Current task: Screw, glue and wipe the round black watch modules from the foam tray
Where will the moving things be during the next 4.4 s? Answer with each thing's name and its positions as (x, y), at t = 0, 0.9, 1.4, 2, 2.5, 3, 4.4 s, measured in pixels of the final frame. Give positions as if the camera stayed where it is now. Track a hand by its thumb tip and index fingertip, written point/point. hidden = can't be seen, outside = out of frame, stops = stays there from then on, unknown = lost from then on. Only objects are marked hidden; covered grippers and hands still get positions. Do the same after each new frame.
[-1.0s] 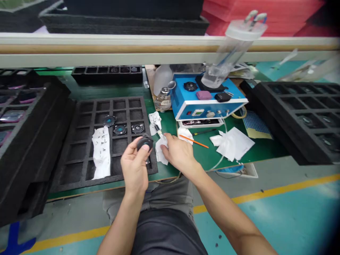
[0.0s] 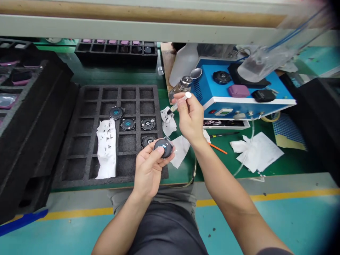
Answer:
round black watch module: (163, 148) (175, 148) (176, 148) (176, 148) (176, 149) (175, 148) (180, 154)
glue syringe with black tip: (178, 103) (229, 122) (229, 124) (226, 126) (226, 127) (228, 124) (224, 126)
left hand: (165, 147)/(164, 143) (181, 149)/(174, 141) (181, 149)/(175, 140) (181, 150)/(175, 141) (181, 151)/(175, 142) (181, 150)/(174, 141) (186, 158)/(182, 148)
right hand: (180, 98)/(174, 99) (273, 98)/(249, 127) (279, 105)/(250, 130) (286, 101)/(248, 130) (258, 104)/(245, 130) (268, 102)/(246, 127) (261, 101)/(241, 127)

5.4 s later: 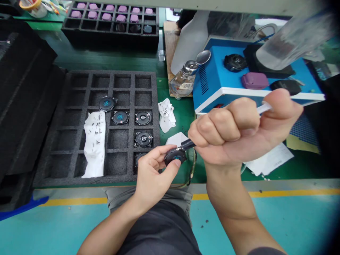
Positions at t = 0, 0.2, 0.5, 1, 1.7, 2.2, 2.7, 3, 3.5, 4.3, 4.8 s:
round black watch module: (175, 156) (175, 156) (175, 156) (175, 156) (174, 156) (174, 155) (175, 156) (174, 156) (167, 153) (214, 162) (200, 155)
clear flexible tube with nozzle: (244, 168) (244, 168) (244, 168) (244, 168) (244, 168) (244, 168) (244, 168) (244, 168) (244, 168) (257, 175) outside
glue syringe with black tip: (225, 126) (226, 126) (226, 126) (228, 126) (231, 125) (232, 125) (231, 125) (231, 125) (222, 95) (181, 130) (181, 130)
left hand: (181, 160)/(178, 147) (181, 160)/(178, 147) (181, 161)/(177, 148) (181, 161)/(178, 148) (181, 160)/(177, 147) (180, 159)/(177, 147) (181, 160)/(177, 147) (181, 161)/(177, 148) (174, 155)/(166, 141) (191, 156)/(206, 155) (194, 159)/(197, 147)
right hand: (299, 94)/(248, 128) (295, 100)/(249, 130) (301, 99)/(251, 128) (285, 93)/(253, 129) (284, 88)/(256, 128) (292, 89)/(259, 127) (285, 86)/(257, 127) (285, 90)/(257, 126) (261, 79)/(224, 80) (242, 188)/(226, 179) (243, 195)/(245, 196)

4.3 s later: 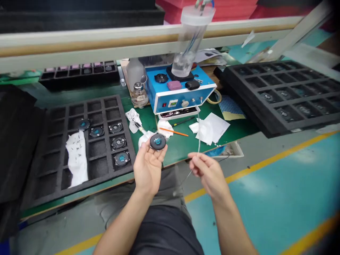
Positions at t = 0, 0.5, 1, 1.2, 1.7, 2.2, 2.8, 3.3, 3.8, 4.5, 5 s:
clear flexible tube with nozzle: (199, 147) (221, 144) (212, 139) (211, 138) (210, 136) (210, 136) (210, 136) (212, 135) (215, 134) stops
left hand: (144, 142)/(152, 139) (154, 147)/(155, 139) stops
right hand: (190, 157)/(185, 158) (181, 157)/(181, 156) (176, 141)/(175, 139) (174, 139)/(174, 138) (174, 139)/(174, 137) (174, 139)/(173, 138) (174, 139)/(173, 137) (173, 139)/(173, 136) (172, 140)/(171, 137) stops

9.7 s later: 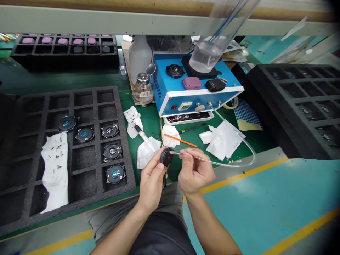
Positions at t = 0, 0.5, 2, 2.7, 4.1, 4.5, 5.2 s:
round black watch module: (167, 157) (167, 157) (164, 166) (141, 177) (120, 180) (82, 198) (52, 236)
clear flexible tube with nozzle: (253, 162) (253, 162) (258, 167) (254, 164) (226, 166) (196, 158) (196, 158)
left hand: (164, 162)/(164, 149) (164, 162)/(164, 149) (156, 169)/(160, 156) (136, 189)/(135, 166) (105, 189)/(115, 169) (25, 226)/(75, 181) outside/(48, 217)
right hand: (184, 154)/(185, 154) (183, 154)/(185, 154) (212, 157)/(208, 157) (202, 155)/(199, 157) (175, 159)/(173, 156) (97, 238)/(74, 197) (77, 234)/(47, 197)

